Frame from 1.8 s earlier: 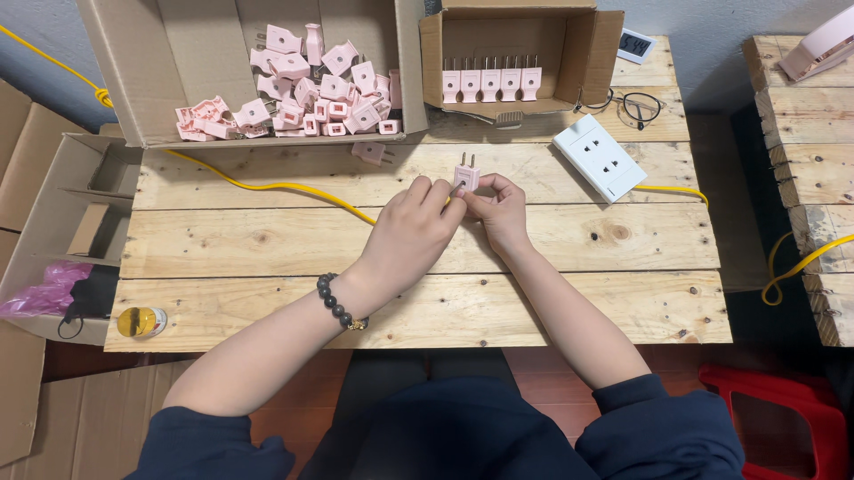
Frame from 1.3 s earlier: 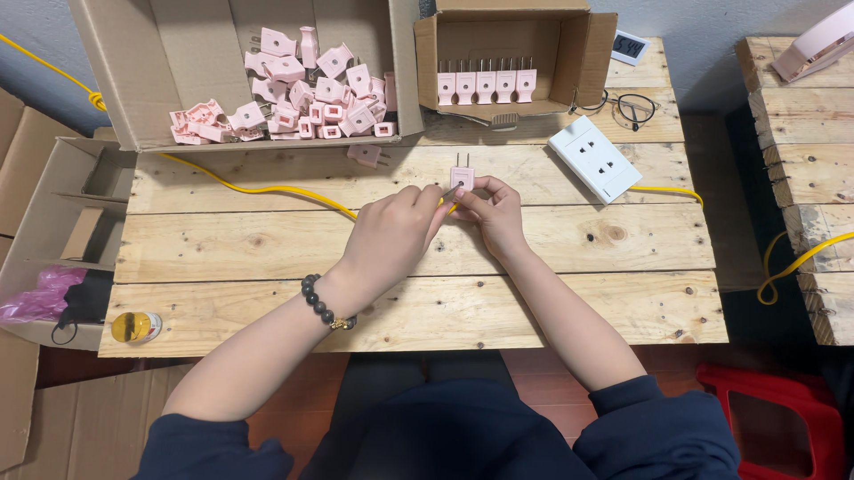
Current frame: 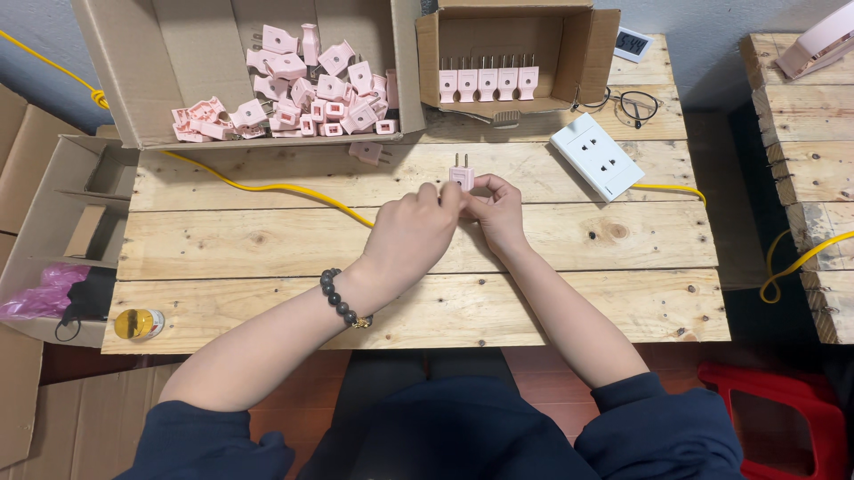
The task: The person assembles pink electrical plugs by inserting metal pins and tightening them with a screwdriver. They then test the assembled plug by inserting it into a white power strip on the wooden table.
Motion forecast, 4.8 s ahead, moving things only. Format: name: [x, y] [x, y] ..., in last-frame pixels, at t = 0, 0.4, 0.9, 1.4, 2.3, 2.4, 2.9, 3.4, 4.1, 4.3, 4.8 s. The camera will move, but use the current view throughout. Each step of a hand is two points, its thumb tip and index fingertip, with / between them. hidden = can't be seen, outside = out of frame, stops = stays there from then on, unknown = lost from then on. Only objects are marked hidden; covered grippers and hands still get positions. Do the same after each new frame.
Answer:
pink plug with yellow cord: [460, 179] [460, 180] [462, 178] [463, 177] [466, 177] [462, 178] [463, 180] [465, 182] [473, 175] [480, 167] [465, 218]
yellow-handled screwdriver: hidden hidden hidden hidden [423, 198] [423, 199] [408, 218] [410, 213] [415, 150] stops
left hand: [441, 203]/[440, 208] [451, 202]/[454, 199] [460, 203]/[458, 195] [447, 194]/[443, 161] [439, 199]/[411, 182] [423, 207]/[415, 196] [398, 206]/[414, 216] [407, 230]/[409, 207] [414, 182]/[413, 164] [481, 240]/[490, 229] [466, 228]/[475, 204]
right hand: [455, 192]/[463, 188] [454, 194]/[463, 187] [455, 192]/[465, 186] [455, 191]/[464, 187] [456, 188]/[464, 184] [452, 190]/[460, 186] [459, 190]/[470, 181] [461, 193]/[471, 183] [482, 175]/[477, 173] [488, 168]/[485, 157] [469, 188]/[443, 195]

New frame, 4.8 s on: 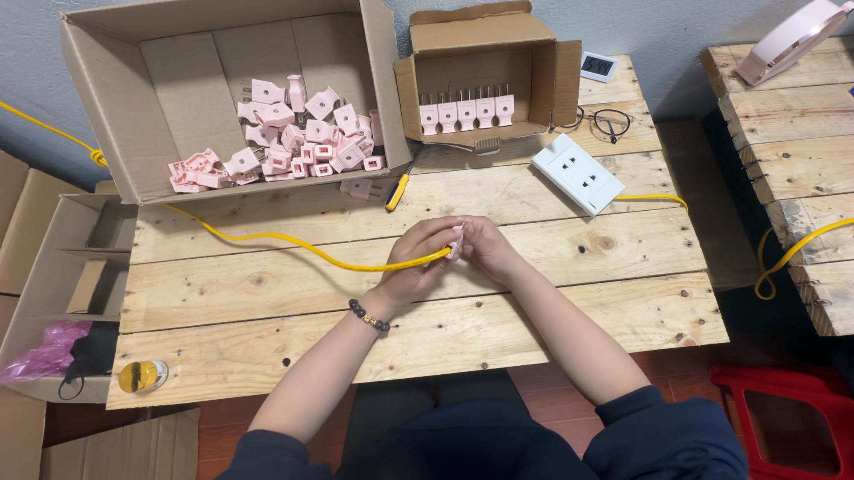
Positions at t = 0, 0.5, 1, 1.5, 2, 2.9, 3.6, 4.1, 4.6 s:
pink plug with yellow cord: [456, 245] [444, 229] [442, 210] [443, 212] [454, 202] stops
white power strip: [576, 173] [574, 172] [459, 217] [463, 213] [462, 198] [471, 205] stops
left hand: [458, 255]/[464, 232] [451, 240]/[450, 220] [450, 215]/[448, 193] [453, 215]/[438, 188] [409, 433]/[395, 383] [226, 343]/[230, 324] [147, 340]/[161, 331] unknown
right hand: [458, 216]/[434, 223] [546, 186]/[600, 149] [456, 249]/[468, 166] [452, 250]/[472, 166] [456, 229]/[478, 162] [583, 444]/[603, 429] [591, 413]/[585, 407] [706, 431]/[675, 411] [623, 255]/[604, 212]

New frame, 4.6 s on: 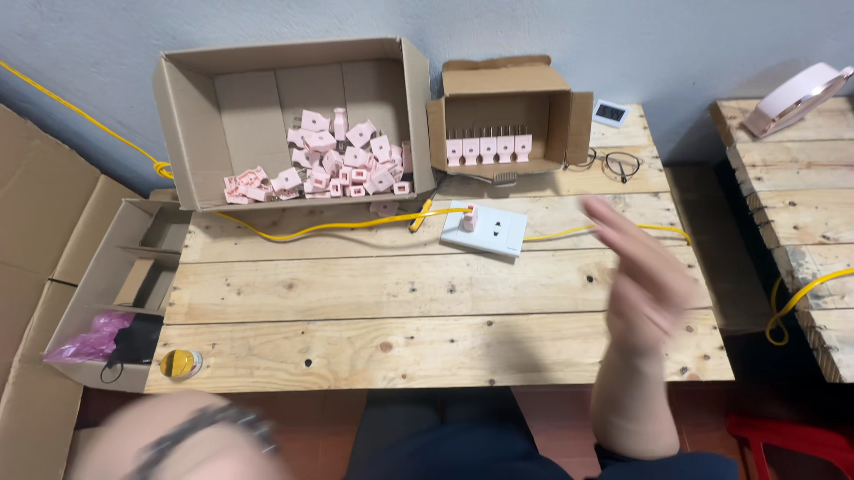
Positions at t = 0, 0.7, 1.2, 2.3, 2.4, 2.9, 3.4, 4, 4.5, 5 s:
left hand: [296, 433]/[367, 468] [475, 250]/[455, 215] [477, 246]/[465, 204] [480, 246]/[463, 199] [481, 246]/[462, 196] [482, 248]/[461, 210] [480, 248]/[463, 211] [481, 248]/[465, 209] [480, 250]/[468, 192] [479, 251]/[468, 210]
right hand: [614, 265]/[599, 228] [475, 253]/[486, 206] [479, 254]/[495, 195] [479, 248]/[504, 184] [480, 248]/[507, 183] [480, 250]/[493, 203] [478, 248]/[491, 203] [477, 248]/[491, 202] [479, 247]/[510, 180] [481, 247]/[494, 200]

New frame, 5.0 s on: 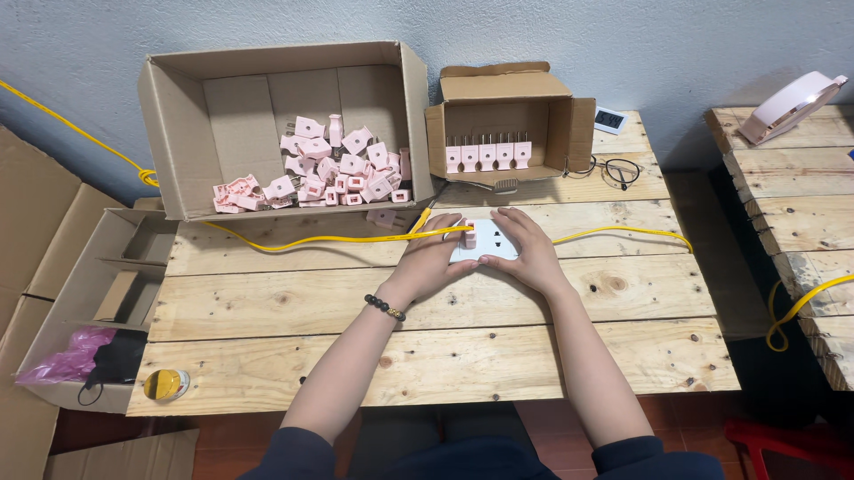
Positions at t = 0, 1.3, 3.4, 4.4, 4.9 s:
left hand: [477, 265]/[464, 222] [478, 265]/[462, 208] [475, 268]/[456, 203] [480, 264]/[460, 206] [478, 264]/[463, 215]
right hand: [478, 261]/[491, 212] outside outside [481, 248]/[508, 191] [485, 247]/[509, 195]

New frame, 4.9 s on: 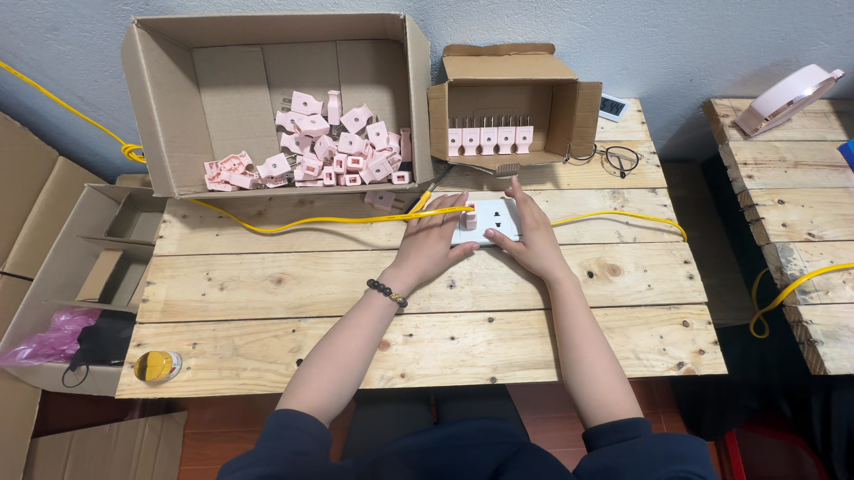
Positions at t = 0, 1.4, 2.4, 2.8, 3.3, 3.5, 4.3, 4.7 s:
right hand: [484, 230]/[510, 178] [484, 230]/[491, 192] [486, 229]/[514, 174] [485, 229]/[497, 189] [483, 229]/[491, 195] [484, 230]/[492, 193] [486, 228]/[523, 172] [486, 229]/[490, 195]

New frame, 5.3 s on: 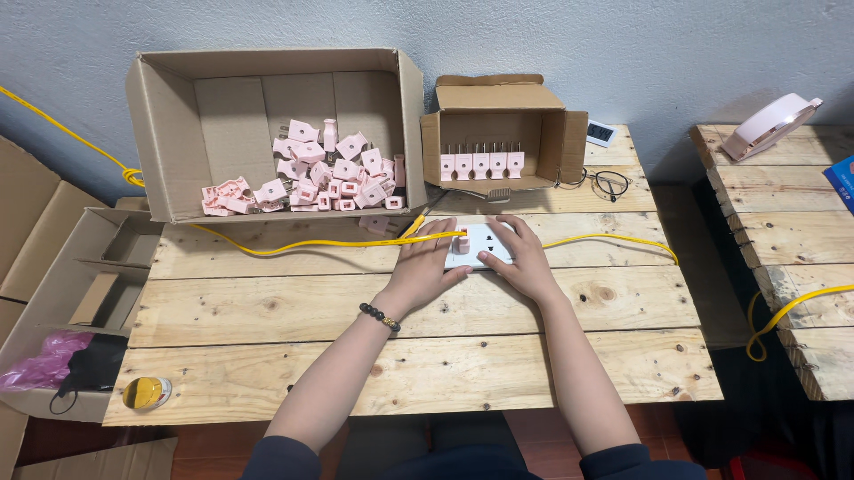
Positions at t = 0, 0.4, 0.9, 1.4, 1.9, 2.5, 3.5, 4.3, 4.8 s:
pink plug with yellow cord: [463, 243] [463, 243] [473, 220] [492, 236] [497, 236] [490, 240] stops
left hand: [470, 269]/[451, 225] [472, 271]/[454, 225] [479, 222]/[479, 208] [499, 239]/[497, 221] [503, 240]/[501, 225] [474, 258]/[463, 224] stops
right hand: [477, 254]/[485, 219] [473, 265]/[486, 218] [470, 266]/[484, 218] [472, 266]/[490, 213] [472, 268]/[489, 219] [472, 270]/[489, 220] [473, 267]/[495, 205] [471, 266]/[484, 217] [471, 267]/[484, 216]

